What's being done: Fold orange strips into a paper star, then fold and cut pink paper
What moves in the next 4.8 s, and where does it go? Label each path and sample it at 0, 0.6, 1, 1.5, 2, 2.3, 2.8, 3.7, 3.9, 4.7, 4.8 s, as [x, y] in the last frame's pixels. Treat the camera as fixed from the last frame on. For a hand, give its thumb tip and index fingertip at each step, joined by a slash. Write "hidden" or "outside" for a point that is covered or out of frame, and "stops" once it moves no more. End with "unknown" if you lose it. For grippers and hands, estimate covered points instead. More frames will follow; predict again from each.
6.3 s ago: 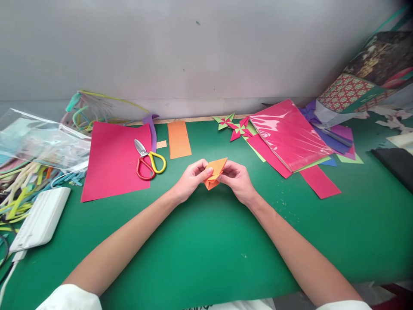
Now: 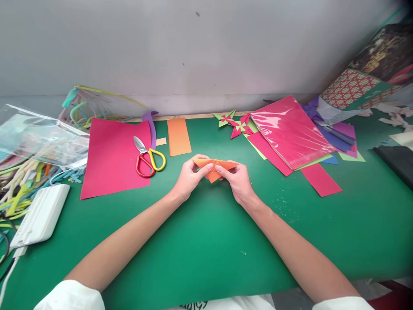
left hand: [213, 164]/[211, 162] [211, 164]/[211, 170] [215, 170]/[213, 172] [210, 165]/[209, 169] [212, 167]/[212, 170] [211, 170]/[213, 169] [203, 160]/[207, 158] [217, 173]/[219, 168] [218, 174]/[219, 168] [218, 174]/[216, 178] [219, 175]/[214, 181]
right hand: [216, 167]/[216, 168] [216, 167]/[212, 168] [217, 165]/[217, 168] [216, 167]/[213, 171] [214, 173]/[213, 172] [220, 165]/[218, 159] [222, 164]/[222, 163] [218, 165]/[216, 171] [218, 165]/[217, 171] [219, 165]/[218, 173] [221, 163]/[221, 175]

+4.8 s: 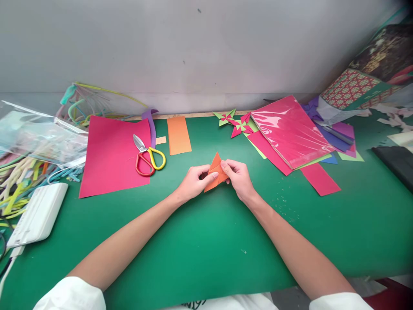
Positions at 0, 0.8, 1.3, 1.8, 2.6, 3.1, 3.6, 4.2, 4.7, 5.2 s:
left hand: [219, 174]/[214, 180] [200, 157]/[210, 158] [214, 168]/[215, 170] [215, 169]/[214, 170] [213, 168]/[209, 151] [213, 167]/[208, 158] [213, 168]/[209, 163] [210, 164]/[210, 159] [212, 166]/[209, 163] [210, 165]/[207, 159]
right hand: [222, 162]/[222, 174] [219, 164]/[215, 160] [221, 166]/[216, 162] [222, 165]/[216, 162] [218, 168]/[211, 163] [217, 168]/[210, 163] [215, 167]/[210, 164] [217, 166]/[214, 163] [217, 168]/[211, 161] [215, 170]/[209, 161]

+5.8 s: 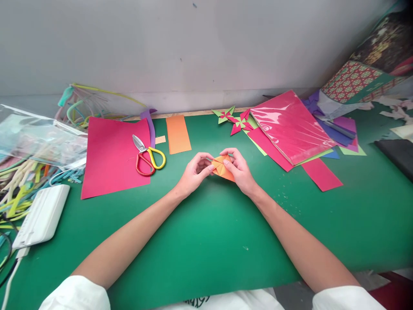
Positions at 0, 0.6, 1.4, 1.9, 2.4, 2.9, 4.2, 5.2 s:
folded orange paper star: [222, 169] [220, 170] [218, 171] [217, 171] [217, 177] [220, 175] [214, 173] [218, 172]
right hand: [223, 161]/[222, 156] [220, 166]/[217, 159] [218, 165]/[217, 160] [216, 166]/[215, 162] [217, 165]/[210, 161] [219, 161]/[214, 158] [217, 169]/[210, 160] [220, 165]/[213, 156]

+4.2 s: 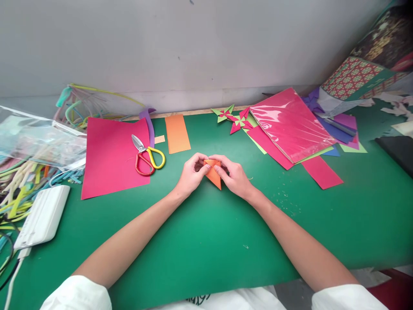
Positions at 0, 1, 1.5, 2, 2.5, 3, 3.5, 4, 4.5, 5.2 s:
folded orange paper star: [214, 172] [217, 171] [216, 167] [216, 163] [217, 158] [216, 158] [216, 157] [216, 157] [216, 157] [213, 163]
left hand: [212, 164]/[210, 163] [215, 167]/[214, 160] [214, 164]/[209, 164] [216, 167]/[211, 155] [214, 165]/[214, 162] [216, 169]/[216, 168] [217, 168]/[216, 166] [217, 168]/[216, 166] [216, 167]/[216, 166] [212, 165]/[214, 160]
right hand: [216, 168]/[209, 159] [219, 164]/[213, 155] [217, 167]/[213, 153] [225, 155]/[225, 147] [218, 164]/[217, 160] [217, 166]/[217, 167] [218, 165]/[216, 165] [218, 164]/[216, 166] [218, 161]/[216, 163] [219, 163]/[217, 160]

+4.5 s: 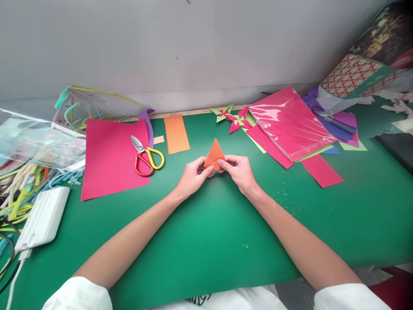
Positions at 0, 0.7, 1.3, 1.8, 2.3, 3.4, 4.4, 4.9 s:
folded orange paper star: [215, 157] [212, 163] [207, 161] [208, 163] [208, 163] [204, 161] [210, 167] [206, 165]
left hand: [215, 167]/[215, 165] [211, 164]/[213, 160] [208, 162]/[201, 150] [209, 164]/[203, 155] [209, 163]/[203, 157] [205, 161]/[199, 155] [210, 163]/[208, 159] [207, 159]/[203, 155]
right hand: [217, 161]/[215, 163] [218, 163]/[216, 160] [222, 157]/[216, 156] [213, 165]/[215, 165] [215, 164]/[214, 165] [215, 164]/[211, 160] [216, 164]/[217, 166] [216, 171]/[210, 169]

